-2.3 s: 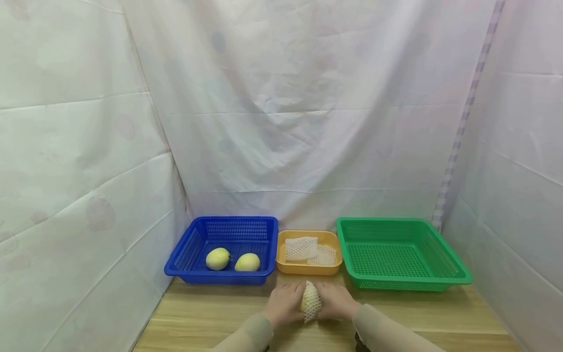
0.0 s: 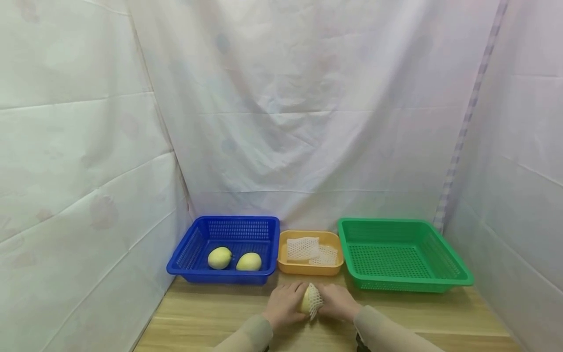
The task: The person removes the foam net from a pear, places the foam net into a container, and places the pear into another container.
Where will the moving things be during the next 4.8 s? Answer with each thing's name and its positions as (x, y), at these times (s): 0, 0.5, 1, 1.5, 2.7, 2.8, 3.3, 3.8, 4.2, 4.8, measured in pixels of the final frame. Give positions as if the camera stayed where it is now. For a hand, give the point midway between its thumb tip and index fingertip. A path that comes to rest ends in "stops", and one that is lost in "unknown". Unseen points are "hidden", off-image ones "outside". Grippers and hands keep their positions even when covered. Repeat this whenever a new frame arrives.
white foam net: (316, 300) (317, 300) (318, 298) (319, 297) (322, 295) (322, 295) (323, 294) (326, 292) (326, 291) (323, 284)
left hand: (307, 303) (305, 302) (301, 301) stops
right hand: (314, 303) (317, 304) (317, 303) (321, 303) (328, 301) (329, 301) (332, 300) (335, 299) (336, 298) (333, 291)

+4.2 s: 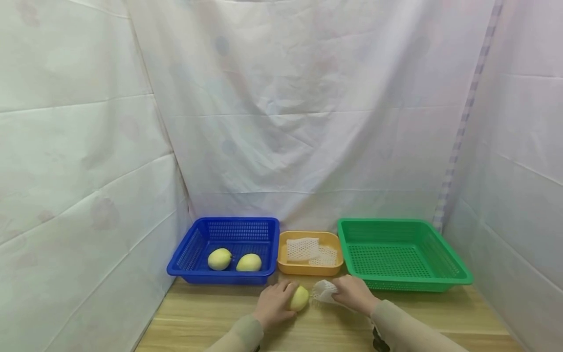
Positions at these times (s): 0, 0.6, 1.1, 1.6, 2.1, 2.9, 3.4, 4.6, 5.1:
white foam net: (325, 291) (322, 284) (319, 275) (316, 255) (314, 242) (315, 238) (315, 245) (315, 237) (317, 243)
right hand: (335, 298) (332, 291) (329, 280) (323, 260) (318, 244) (320, 239) (320, 248) (322, 240) (324, 244)

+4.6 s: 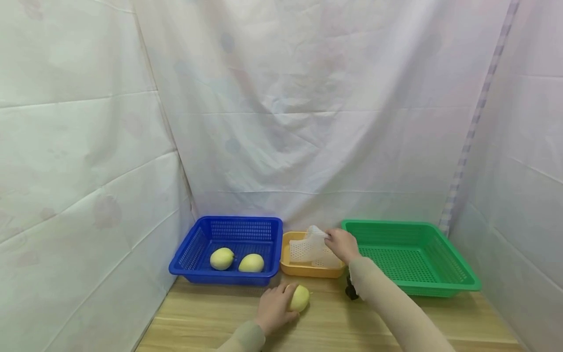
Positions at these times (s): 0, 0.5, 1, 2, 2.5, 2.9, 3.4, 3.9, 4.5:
white foam net: (318, 239) (320, 245) (316, 249) (314, 254) (317, 255) (317, 255) (315, 254) (316, 253) (321, 256)
right hand: (326, 242) (327, 246) (322, 256) (313, 262) (312, 267) (312, 269) (312, 261) (317, 253) (339, 255)

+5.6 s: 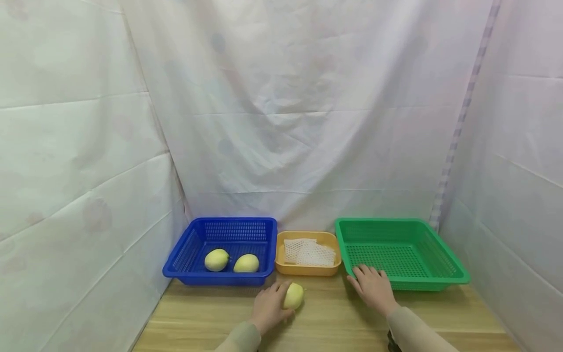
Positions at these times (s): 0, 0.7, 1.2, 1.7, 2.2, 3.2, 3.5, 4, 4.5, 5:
pale yellow pear: (292, 296) (292, 296) (293, 297) (294, 293) (291, 288) (296, 277) (294, 272) (291, 260) (284, 253) (274, 245)
left hand: (292, 299) (293, 299) (294, 299) (295, 295) (293, 291) (298, 280) (297, 275) (292, 263) (286, 255) (277, 247)

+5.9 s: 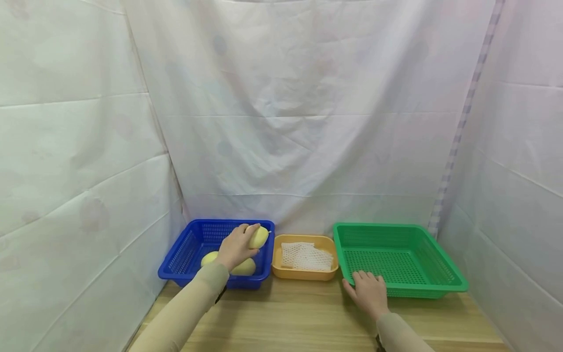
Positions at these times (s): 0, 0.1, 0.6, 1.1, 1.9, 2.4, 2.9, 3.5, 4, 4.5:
pale yellow pear: (257, 238) (256, 237) (251, 234) (246, 235) (242, 240) (239, 243) (237, 248) (235, 250) (234, 254) (235, 258)
left hand: (259, 239) (257, 238) (251, 235) (247, 235) (242, 242) (239, 244) (236, 248) (234, 251) (233, 255) (234, 259)

